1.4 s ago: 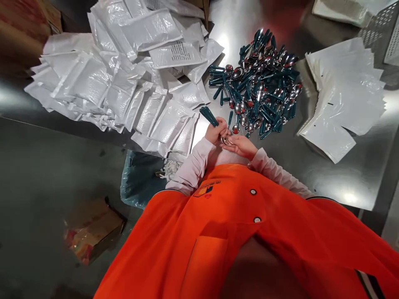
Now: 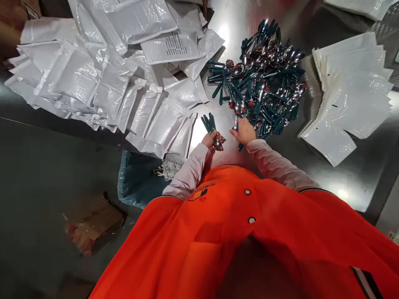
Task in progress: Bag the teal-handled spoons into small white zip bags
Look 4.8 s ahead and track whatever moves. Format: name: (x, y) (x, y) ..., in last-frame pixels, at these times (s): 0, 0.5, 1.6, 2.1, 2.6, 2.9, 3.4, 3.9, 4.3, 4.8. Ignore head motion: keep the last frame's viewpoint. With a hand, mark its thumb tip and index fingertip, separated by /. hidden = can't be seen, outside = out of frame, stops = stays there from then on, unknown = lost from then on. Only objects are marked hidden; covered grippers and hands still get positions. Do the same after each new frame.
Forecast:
bunch of teal-handled spoons: (213, 132) (223, 127) (223, 121) (207, 117) (224, 118) (201, 119) (204, 117) (210, 126) (214, 128) (212, 129)
right hand: (229, 133)/(232, 128) (222, 134)/(225, 136) (232, 128)/(232, 130) (232, 111)/(240, 103) unknown

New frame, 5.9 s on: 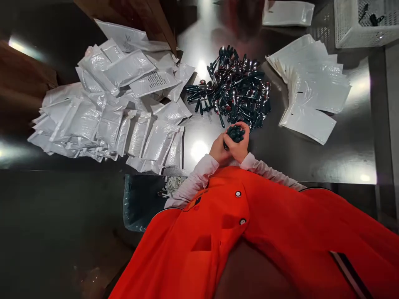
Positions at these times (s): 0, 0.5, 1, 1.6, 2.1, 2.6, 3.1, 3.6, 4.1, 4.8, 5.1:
bunch of teal-handled spoons: (234, 135) (225, 140) (224, 147) (227, 153) (222, 151) (209, 135) (209, 153) (210, 157) hidden hidden hidden
small white bag: (309, 123) (310, 121) (303, 132) (256, 147) (257, 136) (243, 145) (210, 159) (214, 161) (219, 158) (222, 151) (223, 152)
left hand: (235, 148)/(233, 138) (228, 146)/(224, 140) (225, 154)/(222, 148) (226, 153)/(225, 151) (230, 150)/(228, 140) (223, 140)/(223, 135) (207, 151)/(211, 136) (208, 164)/(202, 159) (214, 145)/(212, 142) (175, 126)/(172, 127) (212, 142)/(213, 138)
right hand: (221, 135)/(232, 123) (299, 104)/(291, 108) (283, 128)/(284, 127) (240, 148)/(238, 152) (233, 146)/(231, 146) unknown

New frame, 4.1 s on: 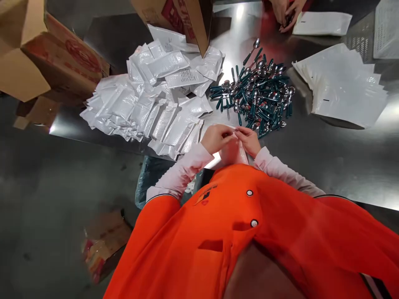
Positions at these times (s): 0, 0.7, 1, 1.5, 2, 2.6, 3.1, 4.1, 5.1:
small white bag: (233, 150) (236, 144) (236, 147) (238, 144) (223, 140) (176, 119) stops
thin white peel-off strip: hidden (206, 123) hidden hidden hidden hidden (155, 174) hidden hidden
left hand: (231, 135)/(229, 133) (198, 113)/(195, 114) (229, 134)/(230, 131) (230, 131)/(228, 124) (224, 123)/(220, 128) (173, 126)/(171, 126) (171, 153)/(171, 153) (231, 123)/(228, 132) (227, 126)/(223, 136)
right hand: (234, 132)/(232, 131) (239, 133)/(241, 137) (244, 134)/(244, 133) (247, 131)/(249, 125) (244, 127)/(244, 134) (240, 152)/(241, 153) (246, 139)/(244, 142) (250, 130)/(248, 131) (240, 135)/(238, 133)

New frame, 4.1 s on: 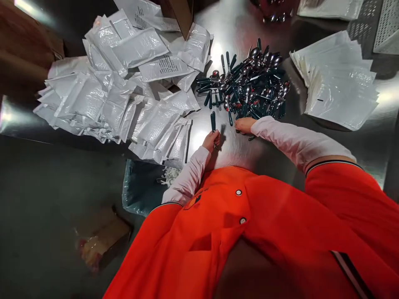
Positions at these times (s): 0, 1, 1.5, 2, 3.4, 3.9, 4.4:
bunch of teal-handled spoons: (214, 129) (211, 132) (215, 135) (201, 129) (213, 135) (215, 123) (234, 135)
left hand: (220, 125)/(217, 136) (217, 127)/(212, 139) (222, 131)/(220, 135) (209, 126)/(206, 133) (222, 137)/(220, 139) (220, 118)/(221, 127) (235, 133)/(241, 138)
right hand: (240, 130)/(238, 130) (230, 137)/(228, 134) (229, 145)/(230, 148) unknown

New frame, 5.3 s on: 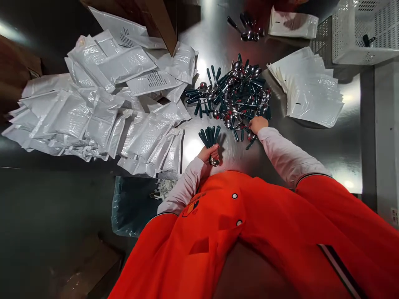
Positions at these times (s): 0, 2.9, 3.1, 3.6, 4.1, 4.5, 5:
bunch of teal-handled spoons: (211, 145) (231, 160) (231, 155) (225, 145) (216, 147) (222, 150) (221, 156)
small white bag: (313, 110) (313, 110) (313, 110) (313, 110) (317, 114) (300, 133) (275, 140)

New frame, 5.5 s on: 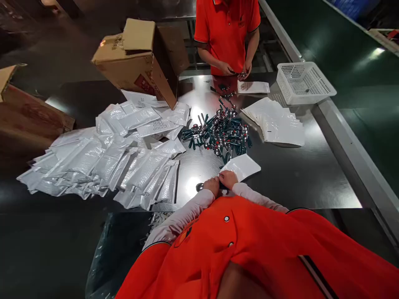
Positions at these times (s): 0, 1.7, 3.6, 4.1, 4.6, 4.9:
small white bag: (240, 169) (237, 173) (201, 183) (204, 190) (204, 184) (205, 188)
left hand: (215, 181)/(215, 180) (211, 181)/(210, 174) (194, 168)/(196, 167) (204, 165)/(203, 168) (194, 172)/(193, 171) (197, 173)/(197, 170)
right hand: (220, 176)/(219, 176) (214, 184)/(213, 181) unknown

